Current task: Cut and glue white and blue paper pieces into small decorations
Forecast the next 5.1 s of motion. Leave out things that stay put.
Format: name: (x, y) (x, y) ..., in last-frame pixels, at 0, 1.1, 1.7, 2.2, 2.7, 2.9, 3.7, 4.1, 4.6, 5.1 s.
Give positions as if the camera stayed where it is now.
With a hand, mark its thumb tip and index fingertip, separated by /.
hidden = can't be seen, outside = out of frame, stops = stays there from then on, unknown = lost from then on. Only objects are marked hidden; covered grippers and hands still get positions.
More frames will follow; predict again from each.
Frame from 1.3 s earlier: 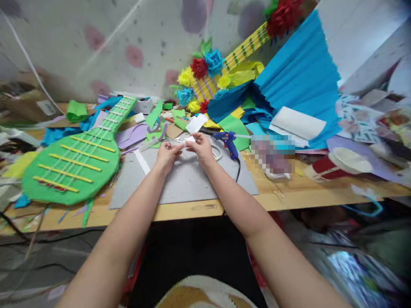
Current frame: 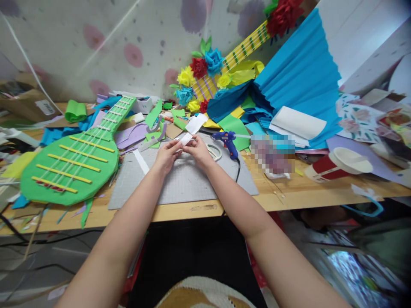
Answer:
left hand: (182, 143)/(180, 142) (182, 145)/(170, 144) (184, 145)/(167, 143) (186, 145)/(179, 143) (181, 142)/(175, 146) (179, 138)/(180, 143) (185, 146)/(180, 140) (185, 145)/(175, 143) (183, 144)/(170, 142) (182, 143)/(170, 141)
right hand: (182, 148)/(188, 137) (187, 140)/(194, 136) (186, 142)/(191, 137) (185, 142)/(189, 137) (180, 148)/(186, 139) (181, 146)/(188, 140) (186, 142)/(193, 136) (185, 143)/(191, 137) (185, 142)/(190, 137) (181, 148)/(188, 139)

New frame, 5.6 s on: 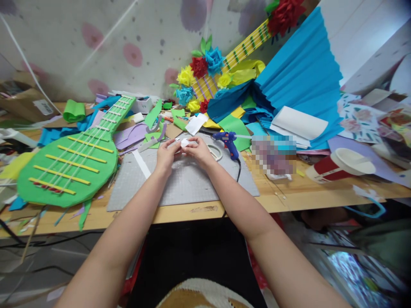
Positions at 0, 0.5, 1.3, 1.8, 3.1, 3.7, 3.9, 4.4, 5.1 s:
small rolled white paper strip: (184, 143) (184, 147) (184, 147) (183, 147) (184, 146) (177, 145) (175, 145) stops
white-handled scissors: (214, 151) (214, 151) (214, 151) (214, 151) (214, 151) (202, 147) (199, 148) (188, 151) (188, 151)
left hand: (182, 142)/(176, 140) (185, 147)/(180, 141) (184, 146)/(170, 146) (182, 146)/(168, 147) (181, 147)/(169, 146) (176, 145)/(164, 146) (174, 145)/(164, 146) stops
right hand: (182, 149)/(190, 141) (185, 145)/(193, 137) (184, 146)/(192, 137) (185, 146)/(192, 138) (181, 151)/(189, 144) (205, 156)/(212, 151) (202, 153)/(206, 153) (189, 164)/(195, 154) (187, 165)/(195, 155)

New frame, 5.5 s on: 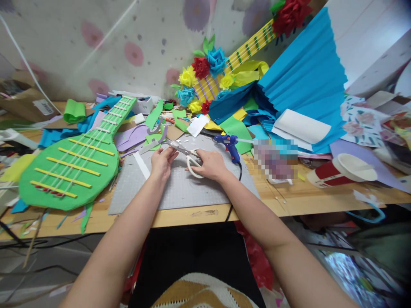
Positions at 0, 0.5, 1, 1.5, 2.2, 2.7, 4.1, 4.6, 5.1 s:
small rolled white paper strip: (175, 147) (174, 149) (175, 149) (177, 148) (183, 151) (182, 152) (181, 157) stops
white-handled scissors: (188, 155) (188, 155) (189, 156) (200, 150) (203, 158) stops
blue hot glue gun: (229, 143) (229, 143) (229, 143) (229, 143) (229, 144) (226, 136) (204, 152) (204, 151) (207, 149)
left hand: (172, 148)/(162, 149) (172, 148)/(162, 148) (173, 148)/(163, 148) (176, 147)/(164, 148) (184, 150)/(170, 149) (183, 151)/(170, 148) (183, 157)/(173, 151) stops
right hand: (186, 169)/(196, 158) (187, 167)/(196, 159) (189, 166)/(197, 159) (200, 156)/(206, 154) (231, 156)/(242, 161) (221, 140)/(220, 143) (201, 160)/(202, 159) (201, 158)/(200, 154) (203, 156)/(203, 155)

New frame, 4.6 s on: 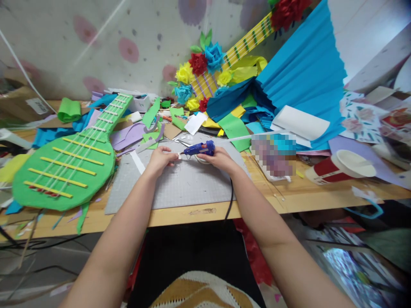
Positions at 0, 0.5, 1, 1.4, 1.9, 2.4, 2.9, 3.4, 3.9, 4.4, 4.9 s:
small rolled white paper strip: (180, 157) (180, 156) (181, 156) (182, 157) (179, 153) (174, 148) (179, 150) (181, 153) stops
blue hot glue gun: (202, 149) (204, 147) (203, 148) (204, 149) (226, 137) (227, 141) stops
left hand: (180, 155)/(170, 150) (181, 156)/(170, 150) (181, 155)/(171, 150) (181, 155)/(171, 150) (181, 152)/(169, 149) (174, 147)/(162, 147) (178, 147)/(165, 147) (182, 148)/(168, 147) (183, 148)/(170, 147) (180, 145)/(171, 146) (187, 149)/(174, 146)
right hand: (198, 156)/(197, 152) (200, 154)/(201, 154) (199, 154)/(200, 154) (200, 156)/(201, 154) (219, 142)/(221, 147) (223, 148)/(235, 149) (183, 157)/(186, 151) (183, 156)/(183, 158) (184, 158)/(184, 160) (185, 159)/(186, 162) (185, 159)/(186, 163)

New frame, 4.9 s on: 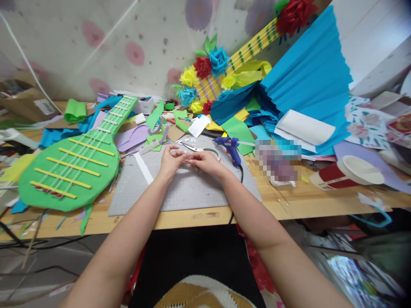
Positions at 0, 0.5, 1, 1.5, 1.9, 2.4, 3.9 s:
white-handled scissors: (198, 150) (198, 150) (198, 150) (198, 150) (198, 150) (199, 152) (189, 160)
left hand: (191, 152)/(178, 148) (187, 149)/(176, 150) (187, 148)/(179, 149) (189, 155)/(177, 150) (190, 156)/(177, 151) (182, 153)/(173, 146) (181, 158)/(171, 149)
right hand: (189, 162)/(189, 165) (190, 162)/(190, 165) (190, 161)/(190, 165) (190, 163)/(191, 167) (189, 163)/(189, 167) (205, 158)/(207, 155) (185, 173)/(192, 157)

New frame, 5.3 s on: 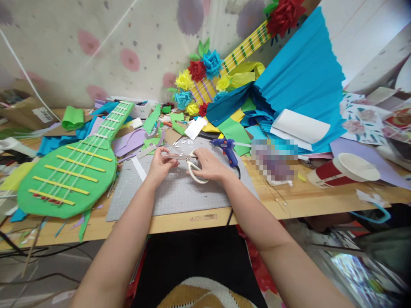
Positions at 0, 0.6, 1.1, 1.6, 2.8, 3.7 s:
small rolled white paper strip: (177, 160) (176, 160) (175, 159) (180, 158) (179, 147) (178, 154)
white-handled scissors: (189, 161) (186, 162) (186, 161) (194, 151) (200, 145) (199, 148)
left hand: (178, 159)/(167, 153) (179, 159)/(168, 153) (179, 158)/(167, 152) (179, 156)/(170, 153) (178, 149)/(180, 135) (156, 145)/(156, 139)
right hand: (188, 172)/(193, 160) (185, 176)/(192, 163) (185, 172)/(192, 163) (191, 160)/(197, 157) (196, 151)/(201, 151) (198, 154)/(202, 153)

